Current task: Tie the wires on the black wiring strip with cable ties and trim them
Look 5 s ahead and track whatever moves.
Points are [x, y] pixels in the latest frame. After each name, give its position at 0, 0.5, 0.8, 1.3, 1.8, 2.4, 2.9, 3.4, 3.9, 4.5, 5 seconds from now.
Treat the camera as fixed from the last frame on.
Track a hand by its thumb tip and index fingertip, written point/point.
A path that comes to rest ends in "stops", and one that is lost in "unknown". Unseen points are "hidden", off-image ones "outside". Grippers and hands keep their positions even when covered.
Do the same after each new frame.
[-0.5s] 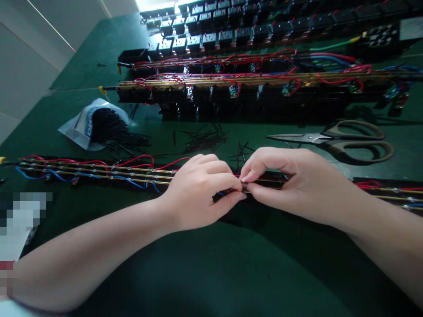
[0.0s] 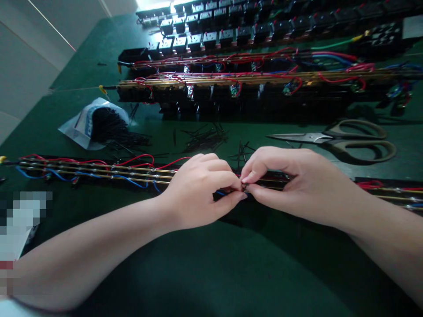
black cable tie: [244, 187] [244, 185] [245, 185] [244, 185] [244, 185] [244, 187] [244, 184] [246, 184] [243, 187] [241, 192] [239, 196]
left hand: [241, 187]/[236, 194] [243, 187]/[237, 192] [244, 186]/[237, 192] [245, 184]/[237, 190] [245, 185]/[239, 184] [241, 186]/[239, 191] [237, 186]/[234, 194] [239, 185]/[241, 190] [237, 186]/[234, 191] [237, 192]/[229, 202] [239, 208]/[238, 214]
right hand: [245, 186]/[250, 190] [245, 185]/[249, 189] [246, 183]/[247, 188] [249, 181]/[247, 188] [247, 184]/[249, 191] [247, 184]/[247, 191] [248, 182]/[252, 191] [247, 184]/[251, 192] [253, 179]/[262, 189] [244, 195]/[238, 195] [243, 192]/[241, 197]

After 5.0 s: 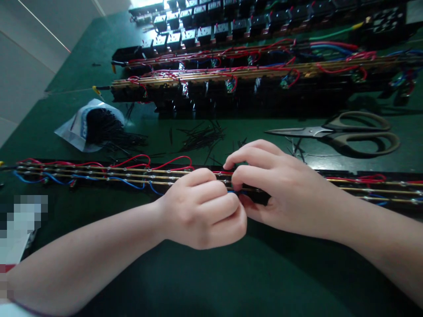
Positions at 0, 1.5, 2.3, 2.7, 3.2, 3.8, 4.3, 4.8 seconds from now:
black wiring strip with brass rods and red and blue wires: [226, 181] [222, 180] [226, 182] [228, 182] [211, 181] [200, 174] stops
left hand: [236, 207]/[236, 212] [241, 211]/[223, 219] [239, 212]/[221, 221] [245, 227]/[218, 231] [200, 197]/[192, 203] [179, 189]/[170, 159] [181, 185]/[170, 161] [184, 190]/[172, 166]
right hand: [241, 190]/[239, 195] [241, 187]/[235, 191] [234, 188]/[228, 183] [231, 189]/[220, 175] [223, 187]/[212, 169] [214, 185]/[217, 166] [204, 182]/[207, 160] [208, 181]/[214, 173]

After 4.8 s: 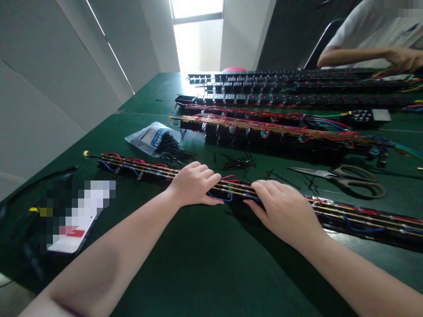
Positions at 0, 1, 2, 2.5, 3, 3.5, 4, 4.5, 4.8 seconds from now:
black wiring strip with brass rods and red and blue wires: [238, 189] [251, 195] [248, 195] stops
left hand: [225, 200]/[215, 180] [227, 203]/[225, 179] [237, 212]/[235, 212] [237, 213]/[230, 214] [232, 198]/[229, 203] [233, 200]/[229, 203] [235, 203]/[231, 204] [238, 204]/[232, 206] [239, 205]/[234, 207]
right hand: [248, 196]/[252, 191] [254, 200]/[272, 198] [250, 200]/[260, 189] [250, 199]/[260, 188] [260, 200]/[258, 192] [260, 199]/[253, 199] [259, 202]/[257, 202] [259, 203]/[259, 206] [254, 213]/[255, 215]

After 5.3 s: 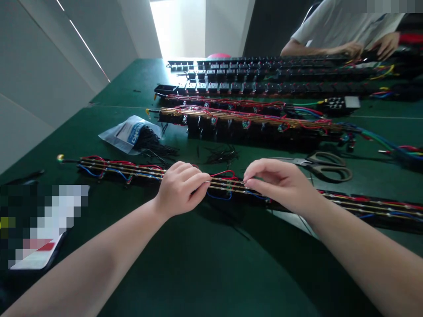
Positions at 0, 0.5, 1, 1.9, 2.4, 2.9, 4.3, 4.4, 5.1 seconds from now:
black cable tie: [243, 182] [249, 169] [252, 163] [247, 165] [241, 189] [234, 189] [234, 179] stops
left hand: [208, 182]/[210, 183] [212, 172]/[217, 167] [227, 179]/[230, 181] [227, 177]/[229, 180] [226, 174]/[230, 178] [225, 173]/[232, 178] [228, 176]/[232, 180] stops
right hand: [244, 182]/[245, 182] [250, 166]/[249, 170] [254, 162]/[253, 167] [248, 171]/[251, 172] [245, 187]/[247, 194] [240, 186]/[240, 197] [238, 179]/[235, 185] stops

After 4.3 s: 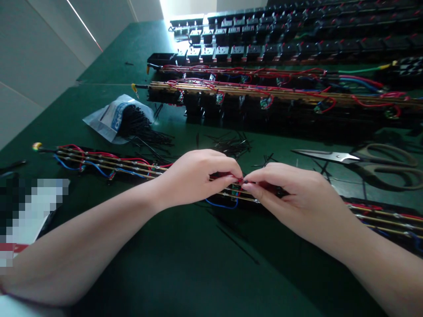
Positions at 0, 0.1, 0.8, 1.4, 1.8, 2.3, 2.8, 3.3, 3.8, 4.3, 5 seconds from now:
left hand: [234, 176]/[239, 181] [234, 177]/[238, 182] [234, 176]/[238, 182] [240, 178]/[244, 181] [244, 182]/[242, 183] [235, 178]/[242, 182] [236, 177]/[242, 184] [236, 177]/[240, 183] [234, 181]/[237, 181] [233, 176]/[241, 184] [235, 172]/[238, 178]
right hand: [248, 183]/[243, 189] [248, 184]/[243, 190] [247, 184]/[244, 191] [248, 184]/[247, 193] [250, 183]/[249, 194] [253, 182]/[246, 190] [258, 180]/[246, 189] [260, 177]/[250, 187] [254, 178]/[253, 185] [254, 182]/[245, 185] [254, 182]/[245, 185]

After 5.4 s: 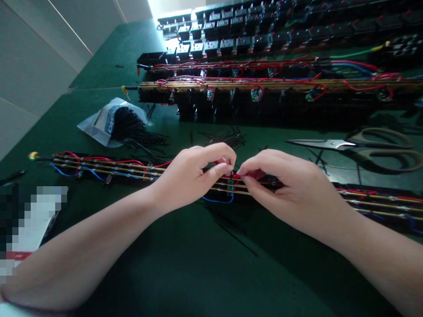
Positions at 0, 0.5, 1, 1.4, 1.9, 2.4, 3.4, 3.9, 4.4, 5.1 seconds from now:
black cable tie: [234, 171] [233, 172] [233, 171] [232, 172] [226, 167] [227, 168] [233, 169] [238, 169] [235, 172] [228, 171]
left hand: [228, 163]/[232, 168] [228, 166]/[230, 171] [229, 166]/[231, 171] [227, 167]/[230, 171] [205, 167]/[224, 161] [210, 172]/[222, 169] [224, 166]/[235, 159] [224, 169]/[239, 145] [226, 175]/[234, 170] [226, 161]/[224, 169]
right hand: [246, 174]/[238, 180] [246, 176]/[236, 183] [247, 177]/[238, 179] [245, 181]/[234, 180] [246, 176]/[235, 180] [247, 177]/[235, 180] [244, 177]/[232, 180] [244, 177]/[234, 181] [244, 177]/[234, 182] [243, 176]/[229, 179]

